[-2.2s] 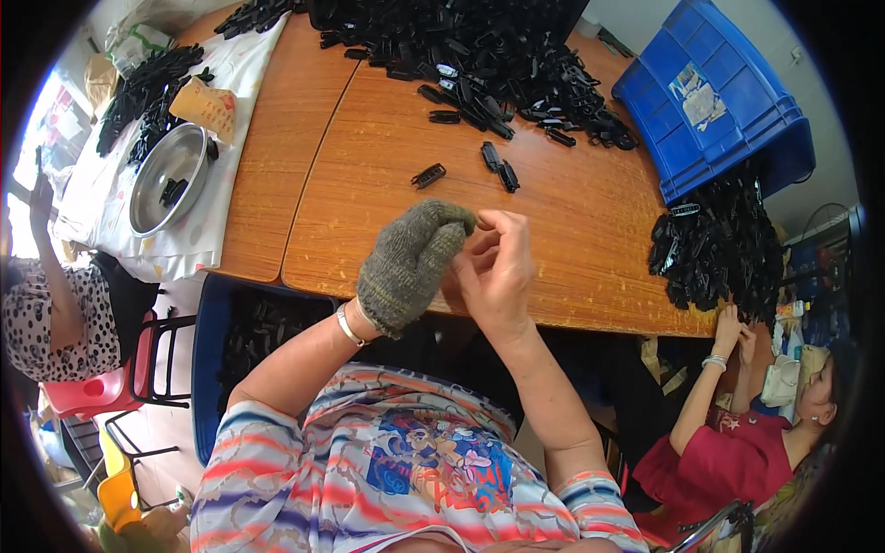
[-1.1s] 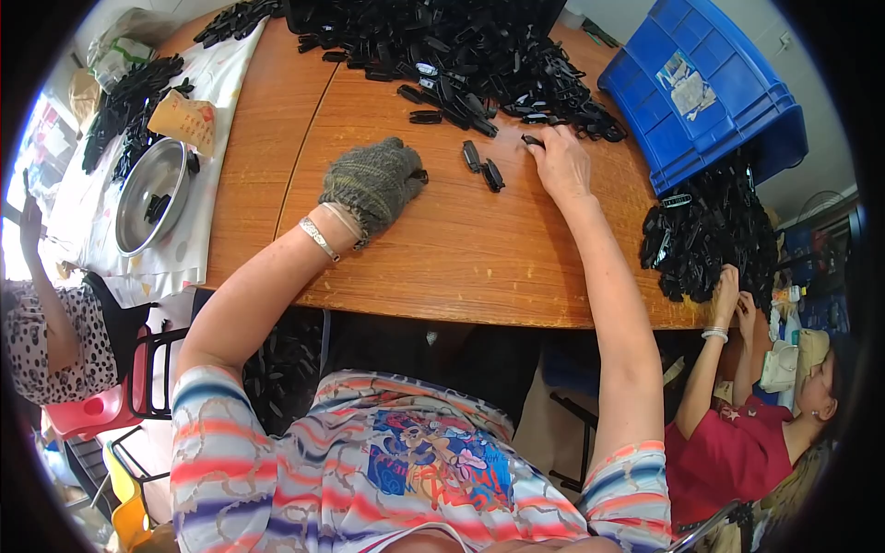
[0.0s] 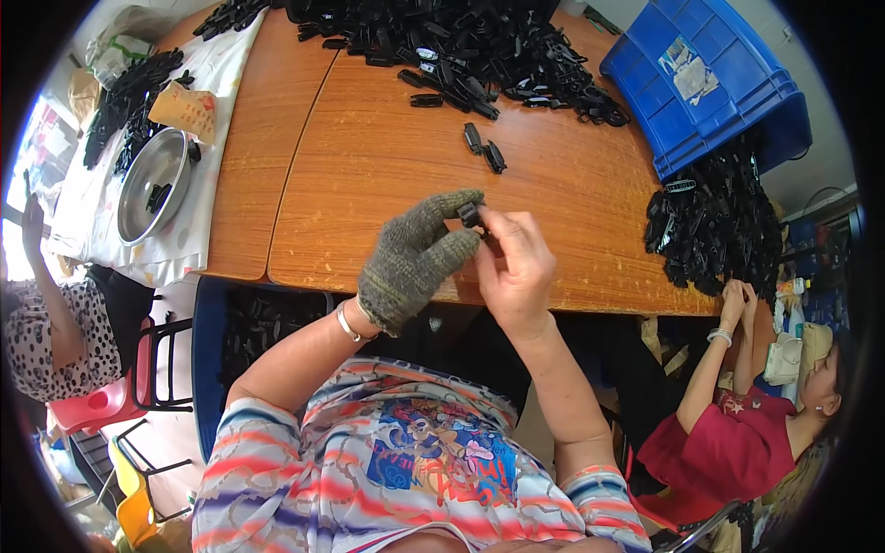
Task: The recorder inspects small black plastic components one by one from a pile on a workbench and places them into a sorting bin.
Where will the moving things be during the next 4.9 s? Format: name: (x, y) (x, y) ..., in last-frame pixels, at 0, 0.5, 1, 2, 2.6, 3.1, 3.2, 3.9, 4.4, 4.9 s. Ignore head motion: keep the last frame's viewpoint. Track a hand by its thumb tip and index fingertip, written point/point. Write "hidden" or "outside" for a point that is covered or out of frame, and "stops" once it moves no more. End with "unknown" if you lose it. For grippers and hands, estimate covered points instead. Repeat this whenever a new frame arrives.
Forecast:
black plastic clip body: (473, 138) (473, 138) (473, 138) (442, 144) (479, 155) (492, 162) (491, 161) hidden hidden hidden
black plastic clip lever: hidden hidden hidden hidden (529, 172) (506, 177) (502, 179) hidden hidden hidden
left hand: (467, 235)/(472, 208) (430, 268)/(435, 259) (400, 162)/(409, 147) (440, 149)/(437, 131) (474, 162)/(473, 162) (483, 176)/(485, 166) (483, 178)/(484, 167) (426, 250)/(434, 232) (254, 280)/(251, 270) (503, 142)/(512, 128)
right hand: (473, 239)/(480, 212) (400, 282)/(423, 233) (550, 116)/(548, 104) (527, 120)/(535, 111) (531, 178)/(535, 165) (497, 191)/(505, 175) (494, 194)/(502, 178) (404, 254)/(424, 219) (469, 173)/(474, 162) (526, 106)/(520, 96)

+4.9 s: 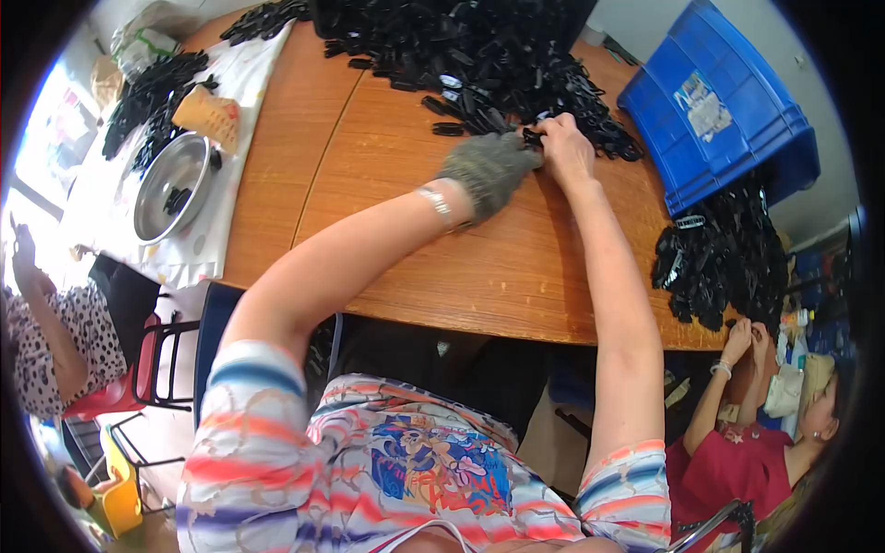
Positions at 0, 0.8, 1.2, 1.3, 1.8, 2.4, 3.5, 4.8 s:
black plastic clip body: (514, 175) (513, 163) (493, 175) (493, 176) (506, 140) (511, 159) hidden hidden
black plastic clip lever: hidden (557, 149) (557, 153) (539, 162) (521, 161) (517, 170) hidden hidden
black plastic clip lever: hidden (550, 163) (546, 172) (547, 171) (552, 159) (552, 159) (552, 159) (506, 190)
black plastic clip body: (448, 129) (448, 129) (448, 129) (448, 129) (448, 129) (448, 129) (448, 129) (458, 156)
left hand: (518, 174)/(528, 161) (501, 152)/(498, 152) (492, 182)/(483, 167) (487, 181)/(482, 166) (503, 159)/(505, 151) (502, 167)/(507, 156) (354, 252)/(346, 245) (455, 164)/(455, 152)
right hand: (542, 138)/(537, 128) (552, 160)/(561, 160) (554, 163)/(563, 146) (538, 172)/(543, 156) (515, 174)/(522, 163) (508, 179)/(515, 166) (505, 186)/(513, 180) (506, 202)/(512, 191)

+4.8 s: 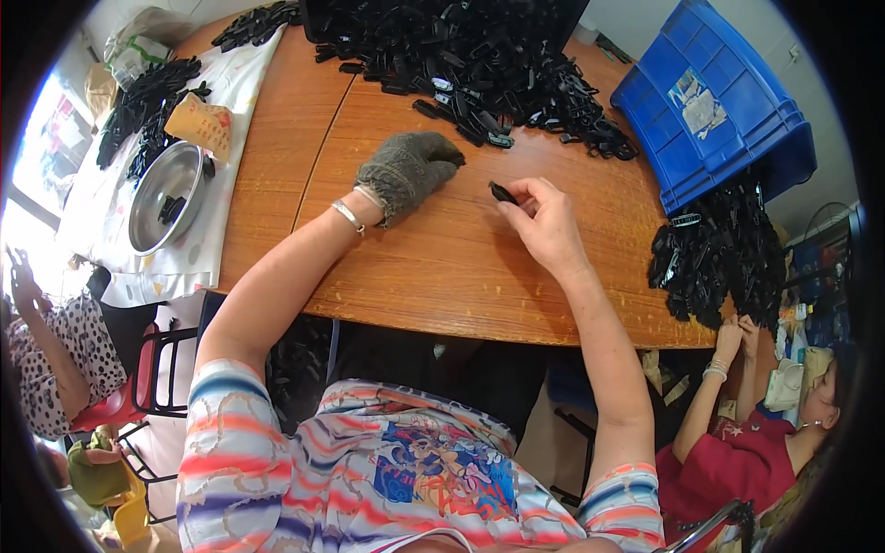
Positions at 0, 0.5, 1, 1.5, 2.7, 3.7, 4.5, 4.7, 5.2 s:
black plastic clip body: (455, 159) (486, 179) hidden hidden hidden hidden hidden hidden hidden
handful of black plastic clip parts: hidden hidden hidden hidden (487, 153) (451, 198) stops
handful of black plastic clip parts: hidden hidden hidden hidden hidden (454, 50) (511, 91) (511, 91) hidden
handful of black plastic clip parts: hidden hidden hidden hidden hidden hidden (529, 72) (540, 101) (527, 147)
left hand: (452, 168)/(452, 155) (477, 191)/(484, 180) (478, 212)/(484, 195) (334, 288)/(326, 282) (466, 169)/(474, 131) (469, 58)/(453, 37) (536, 67)/(519, 61) (548, 94)/(530, 76) (520, 140)/(519, 123)
right hand: (504, 205)/(509, 194) (482, 203)/(488, 187) (467, 218)/(486, 192) (483, 228)/(495, 201) (519, 153)/(521, 131) (523, 189)/(531, 172) (523, 188)/(531, 172) (524, 189)/(530, 173) (561, 168)/(559, 165)

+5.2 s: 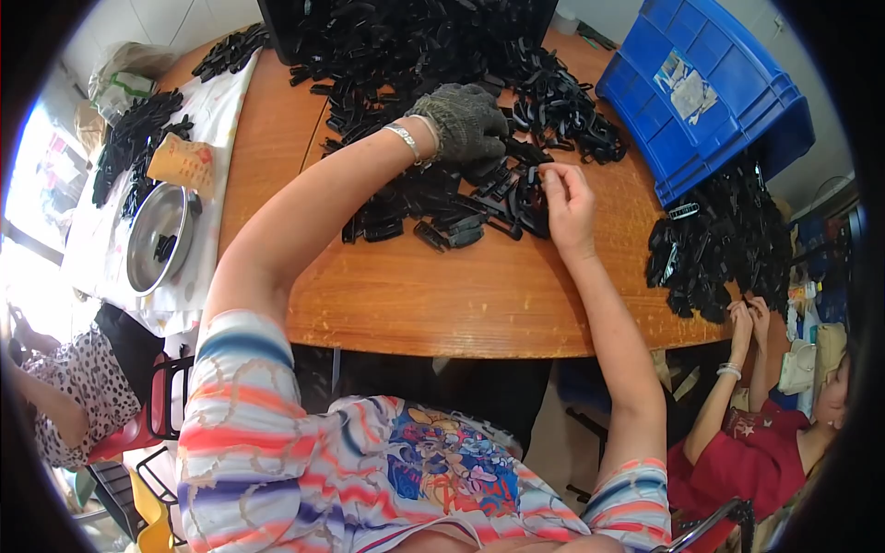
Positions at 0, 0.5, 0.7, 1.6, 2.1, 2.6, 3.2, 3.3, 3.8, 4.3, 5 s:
handful of black plastic clip parts: (501, 156) (489, 186) (489, 186) (489, 186) (489, 186) (489, 186) hidden hidden hidden hidden hidden
black plastic clip lever: hidden hidden hidden (572, 232) (529, 263) (493, 236) (493, 251) (497, 250) (501, 233) (491, 233) (491, 236)
left hand: (497, 147)/(495, 129) (469, 199)/(472, 178) (474, 243)/(471, 223) (465, 265)/(465, 248) (489, 266)/(495, 242) (478, 244)/(478, 226) (469, 263)/(476, 241) (483, 262)/(485, 242) (484, 244)/(490, 203) (480, 237)/(486, 210) (475, 234)/(481, 210)
right hand: (543, 172)/(541, 168) (555, 200)/(554, 187) (552, 211)/(549, 195) (580, 221)/(569, 202) (537, 231)/(533, 211) (489, 241)/(494, 217) (495, 260)/(500, 241) (500, 259)/(503, 238) (492, 240)/(491, 232) (477, 241)/(476, 236) (476, 250)/(487, 226)

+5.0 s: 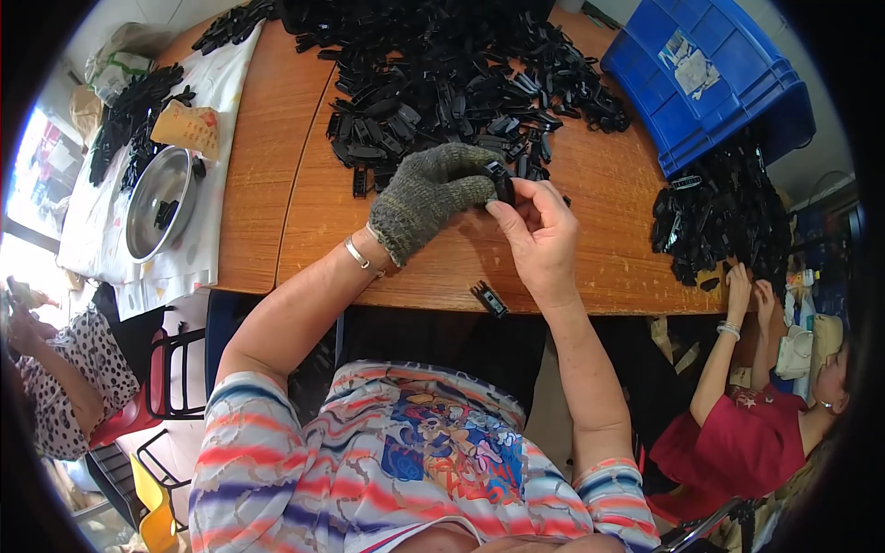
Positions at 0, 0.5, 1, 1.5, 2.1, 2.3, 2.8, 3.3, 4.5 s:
black plastic clip body: (489, 299) (489, 299) (489, 299) (489, 299) (475, 273) (474, 251) (502, 199) (501, 203) hidden
black plastic clip lever: (566, 202) (566, 202) (566, 202) (566, 202) (566, 202) (566, 202) (563, 206) (536, 206) hidden
black plastic clip body: (496, 176) (507, 184) (501, 185) (491, 197) hidden hidden hidden hidden hidden
left hand: (491, 188)/(496, 166) (494, 196)/(502, 168) (498, 205)/(504, 181) (486, 199)/(483, 196) (333, 274)/(339, 255) (461, 257)/(467, 246) (497, 213)/(504, 197) (494, 214)/(501, 202) (406, 277)/(413, 255)
right hand: (491, 204)/(502, 181) (491, 208)/(506, 187) (495, 208)/(510, 191) (447, 222)/(481, 190) (481, 285)/(483, 266) (480, 268)/(476, 247) (556, 208)/(573, 203) (537, 228)/(543, 210) (444, 275)/(463, 248)

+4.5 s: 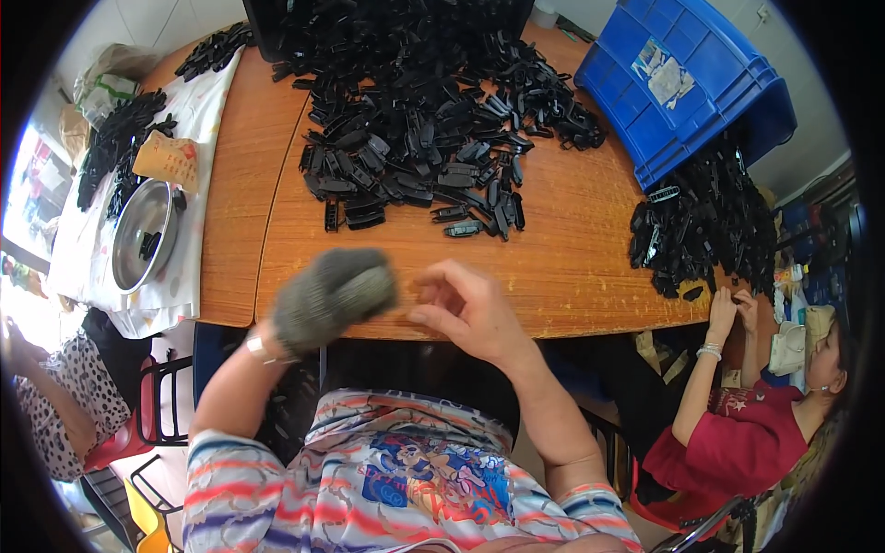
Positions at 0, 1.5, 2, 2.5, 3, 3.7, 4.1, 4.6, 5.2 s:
black plastic clip body: hidden hidden hidden hidden hidden (453, 210) (453, 210) (463, 220) (475, 231)
left hand: (377, 310)/(384, 288) (490, 240)/(491, 221) (489, 223)/(494, 214) (485, 220)/(492, 207) (492, 233)/(495, 210) (365, 306)/(362, 301) (386, 244)/(388, 220) (457, 225)/(451, 206) (472, 231)/(482, 239)
right hand: (416, 306)/(435, 277) (511, 234)/(514, 226) (493, 240)/(500, 207) (497, 238)/(508, 211) (490, 244)/(499, 220) (442, 289)/(460, 260) (487, 227)/(501, 210) (492, 232)/(500, 221) (480, 232)/(486, 214)

